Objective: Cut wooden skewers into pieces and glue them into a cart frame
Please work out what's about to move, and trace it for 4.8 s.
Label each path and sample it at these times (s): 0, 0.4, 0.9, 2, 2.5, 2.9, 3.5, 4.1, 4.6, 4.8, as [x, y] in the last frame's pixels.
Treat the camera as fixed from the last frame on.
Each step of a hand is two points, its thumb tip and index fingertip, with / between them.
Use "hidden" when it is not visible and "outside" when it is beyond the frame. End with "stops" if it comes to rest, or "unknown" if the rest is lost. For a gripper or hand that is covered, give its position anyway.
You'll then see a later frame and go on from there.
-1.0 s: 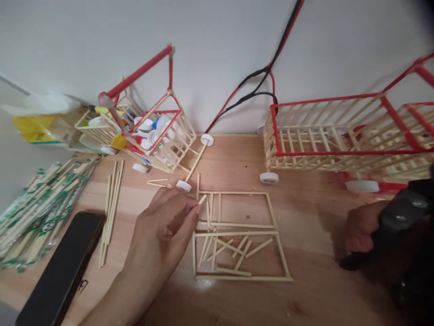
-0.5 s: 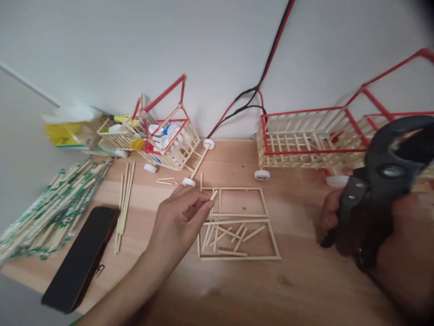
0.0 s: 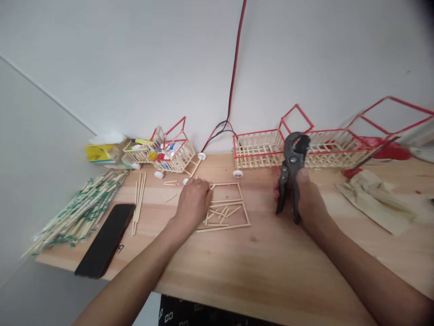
black cutting pliers: [297, 179] [293, 173] [291, 171] [288, 173] [285, 174] [263, 185] [260, 179] [265, 182] stops
short wooden skewer piece: [212, 187] [212, 188] hidden [266, 188] [248, 187] [246, 171] [247, 174] stops
short wooden skewer piece: hidden hidden hidden [264, 199] [263, 192] [249, 169] [250, 172] stops
left hand: [211, 191]/[210, 197] [208, 192]/[209, 195] [212, 194]/[213, 196] [276, 191]/[267, 194] [271, 191]/[265, 195] [248, 174]/[247, 179] [247, 175]/[247, 183] [251, 175]/[251, 178] stops

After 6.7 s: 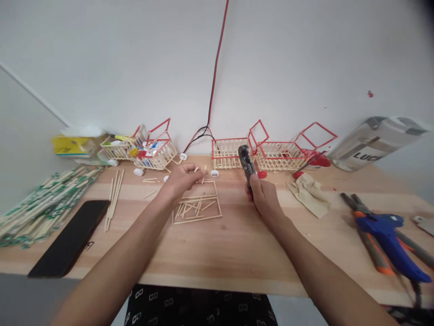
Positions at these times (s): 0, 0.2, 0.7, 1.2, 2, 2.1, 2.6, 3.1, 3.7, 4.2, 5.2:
black cutting pliers: [248, 167] [242, 168] [238, 172] [238, 171] [238, 171] [238, 171] [237, 170] [251, 171] [258, 167] [253, 169] [258, 168]
short wooden skewer piece: [196, 169] [196, 182] [197, 182] [190, 175] [196, 177] [198, 177] [208, 179] [222, 181] [231, 179] [234, 183] [239, 181]
short wooden skewer piece: [204, 175] [202, 187] [200, 191] [200, 189] [200, 189] [200, 189] hidden hidden hidden hidden hidden
short wooden skewer piece: hidden hidden hidden hidden hidden hidden hidden [224, 180] [238, 189] [237, 181] [238, 188]
left hand: [211, 171]/[206, 177] [204, 181]/[200, 189] [203, 185]/[198, 194] [194, 174]/[194, 177] [196, 178]/[194, 181] [198, 182]/[196, 185] [199, 188]/[198, 190] [228, 184]/[221, 189] [239, 176]/[239, 180] [240, 178]/[228, 180] [243, 187]/[237, 187]
right hand: [253, 175]/[251, 196] [246, 179]/[248, 198] [241, 182]/[247, 199] [241, 182]/[246, 200] [241, 182]/[246, 199] [241, 182]/[246, 199] [241, 181]/[246, 199] [240, 177]/[239, 190] [242, 178]/[244, 188] [238, 181]/[238, 190] [241, 177]/[243, 188]

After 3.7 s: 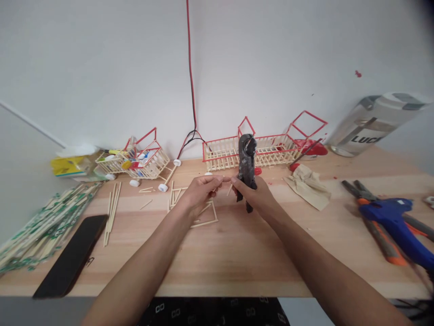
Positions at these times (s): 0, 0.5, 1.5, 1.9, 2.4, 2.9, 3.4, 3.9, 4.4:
short wooden skewer piece: [220, 181] [224, 184] [229, 182] [229, 182] [229, 182] [232, 183] [230, 184] [229, 183] [227, 180]
short wooden skewer piece: [229, 190] [226, 182] [229, 189] [229, 190] [229, 185] [233, 182] [231, 183] [231, 183] [228, 180]
left hand: [226, 177]/[229, 180] [228, 179]/[218, 182] [232, 188]/[228, 188] [234, 190]/[232, 196] [233, 188]/[233, 194] [234, 193]/[234, 194] [235, 189]/[232, 195] [234, 189]/[231, 193] [230, 186]/[227, 189]

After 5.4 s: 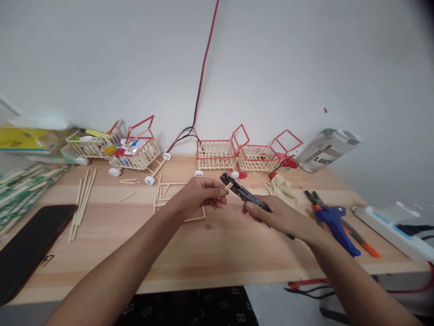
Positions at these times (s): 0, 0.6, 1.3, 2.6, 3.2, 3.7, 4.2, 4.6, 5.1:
black cutting pliers: [245, 195] [246, 196] [246, 197] [237, 193] [235, 190] [237, 189] stops
right hand: [245, 205]/[250, 217] [246, 206]/[249, 219] [245, 207]/[257, 222] [235, 202]/[252, 214] [233, 199]/[247, 207] [235, 197]/[250, 208] [241, 194]/[247, 214] [243, 197]/[249, 216] [241, 201]/[258, 212]

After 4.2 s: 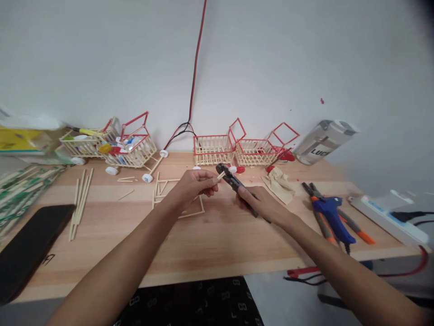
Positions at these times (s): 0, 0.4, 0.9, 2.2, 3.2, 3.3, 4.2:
black cutting pliers: [235, 185] [237, 184] [237, 184] [237, 187] [237, 188] [238, 187] [245, 189]
short wooden skewer piece: [220, 177] [222, 176] [222, 179] [224, 182] [225, 184] [225, 182] [232, 184]
short wooden skewer piece: [222, 176] [224, 178] [224, 184] [226, 187] [228, 189] [227, 188] [234, 183]
left hand: [221, 181]/[218, 184] [222, 181]/[221, 185] [223, 183]/[221, 188] [226, 183]/[223, 189] [229, 186]/[221, 191] [228, 185]/[224, 191] [233, 185]/[235, 194]
right hand: [238, 188]/[245, 208] [240, 191]/[247, 209] [239, 195]/[255, 205] [239, 196]/[245, 209] [240, 198]/[251, 210] [240, 198]/[250, 210] [245, 201]/[245, 208]

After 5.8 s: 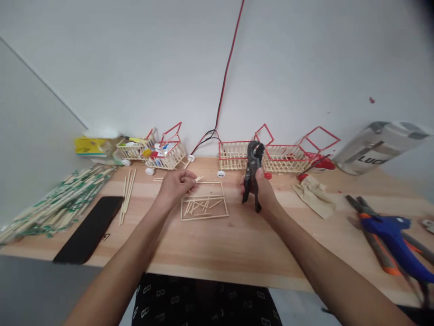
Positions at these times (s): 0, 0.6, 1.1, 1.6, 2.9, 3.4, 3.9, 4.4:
left hand: [198, 181]/[197, 179] [201, 186]/[202, 187] [191, 188]/[190, 190] [204, 186]/[203, 190] [203, 185]/[205, 187] [203, 188]/[206, 190] [207, 179]/[206, 180] [240, 194]/[236, 193]

